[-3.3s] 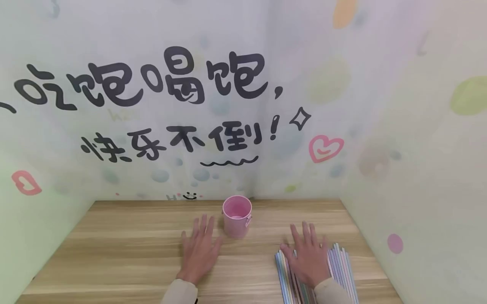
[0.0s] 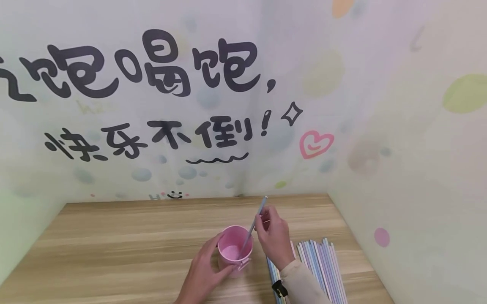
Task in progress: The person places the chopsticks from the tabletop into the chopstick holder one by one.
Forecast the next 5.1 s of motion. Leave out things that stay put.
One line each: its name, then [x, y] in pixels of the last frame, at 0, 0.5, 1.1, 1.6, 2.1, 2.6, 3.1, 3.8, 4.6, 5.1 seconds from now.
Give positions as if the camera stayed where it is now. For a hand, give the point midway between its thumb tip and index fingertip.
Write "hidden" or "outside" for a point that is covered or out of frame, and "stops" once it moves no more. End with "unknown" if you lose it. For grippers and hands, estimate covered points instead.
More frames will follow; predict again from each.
pale green chopstick: hidden [338, 272] [338, 272] [338, 273] [340, 250] [312, 206] [262, 219] [246, 225] stops
right hand: [255, 216] [281, 228] [334, 259] [340, 266] [338, 245] [310, 206] [265, 212] [260, 224] [333, 265] [334, 268]

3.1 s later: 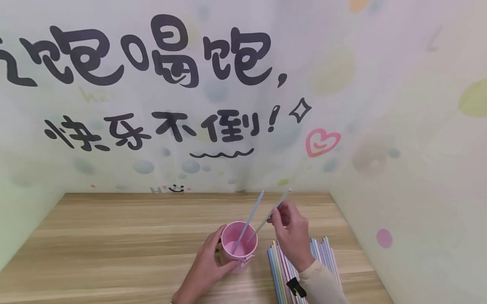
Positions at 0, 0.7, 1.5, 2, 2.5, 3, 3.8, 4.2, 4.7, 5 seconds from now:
pale green chopstick: [269, 217] [251, 222] stops
pink chopstick: hidden [338, 276] [338, 276] [339, 276] [340, 277] [339, 262] [308, 205] [276, 212] [261, 222] [255, 226]
right hand: [271, 210] [264, 221] [335, 264] [336, 268] [338, 270] [336, 252] [318, 192] [286, 199] [268, 209] [259, 214]

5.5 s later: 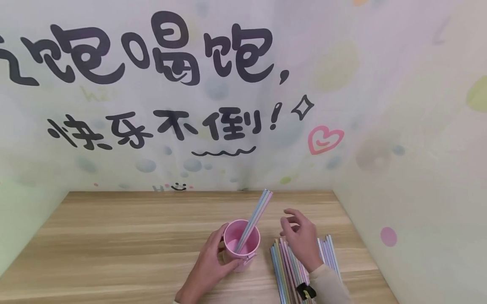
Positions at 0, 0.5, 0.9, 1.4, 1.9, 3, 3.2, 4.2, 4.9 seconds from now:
pale green chopstick: [336, 266] [336, 266] [336, 266] [340, 267] [345, 266] [297, 199] [284, 204] [257, 222] [256, 221]
right hand: [281, 214] [326, 238] [336, 257] [339, 264] [341, 261] [303, 194] [289, 197] [258, 221] [309, 231]

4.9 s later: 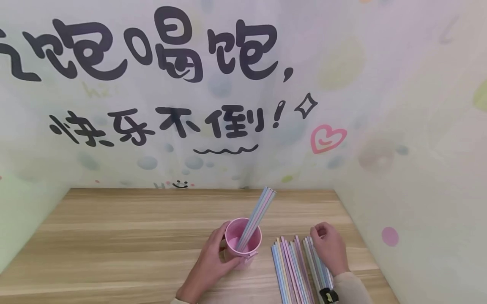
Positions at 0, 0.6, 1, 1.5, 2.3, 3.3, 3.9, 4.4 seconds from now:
blue chopstick: [336, 267] [336, 267] [336, 267] [338, 268] [322, 250] [276, 205] [261, 218] [258, 220]
right hand: [311, 230] [336, 252] [335, 261] [337, 265] [325, 234] [279, 201] [262, 217] [266, 218]

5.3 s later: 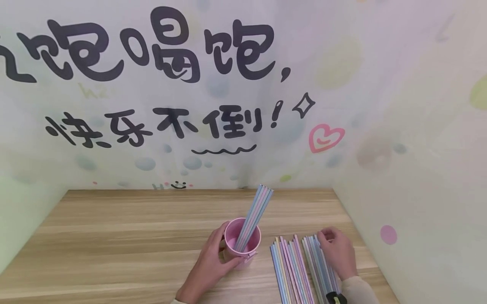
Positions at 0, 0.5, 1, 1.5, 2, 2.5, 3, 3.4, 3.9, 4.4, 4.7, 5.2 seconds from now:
purple chopstick: [333, 269] [333, 269] [333, 270] [335, 271] [333, 265] [316, 238] [306, 202] [282, 210] [265, 216] [258, 220] stops
right hand: [318, 233] [330, 250] [331, 258] [334, 262] [332, 250] [320, 220] [311, 196] [293, 196] [269, 207] [264, 213] [280, 219] [318, 238]

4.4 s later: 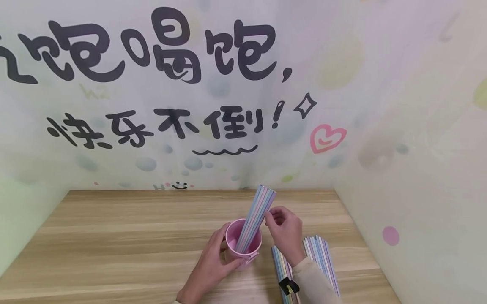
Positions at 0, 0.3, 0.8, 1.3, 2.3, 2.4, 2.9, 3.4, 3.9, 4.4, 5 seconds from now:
blue chopstick: [333, 270] [333, 270] [333, 270] [333, 270] [336, 271] [337, 266] [322, 227] [306, 203] [275, 213] [261, 221] [260, 222]
right hand: [266, 214] [281, 220] [319, 239] [333, 257] [333, 259] [334, 250] [327, 213] [316, 188] [283, 200] [265, 213] [285, 218]

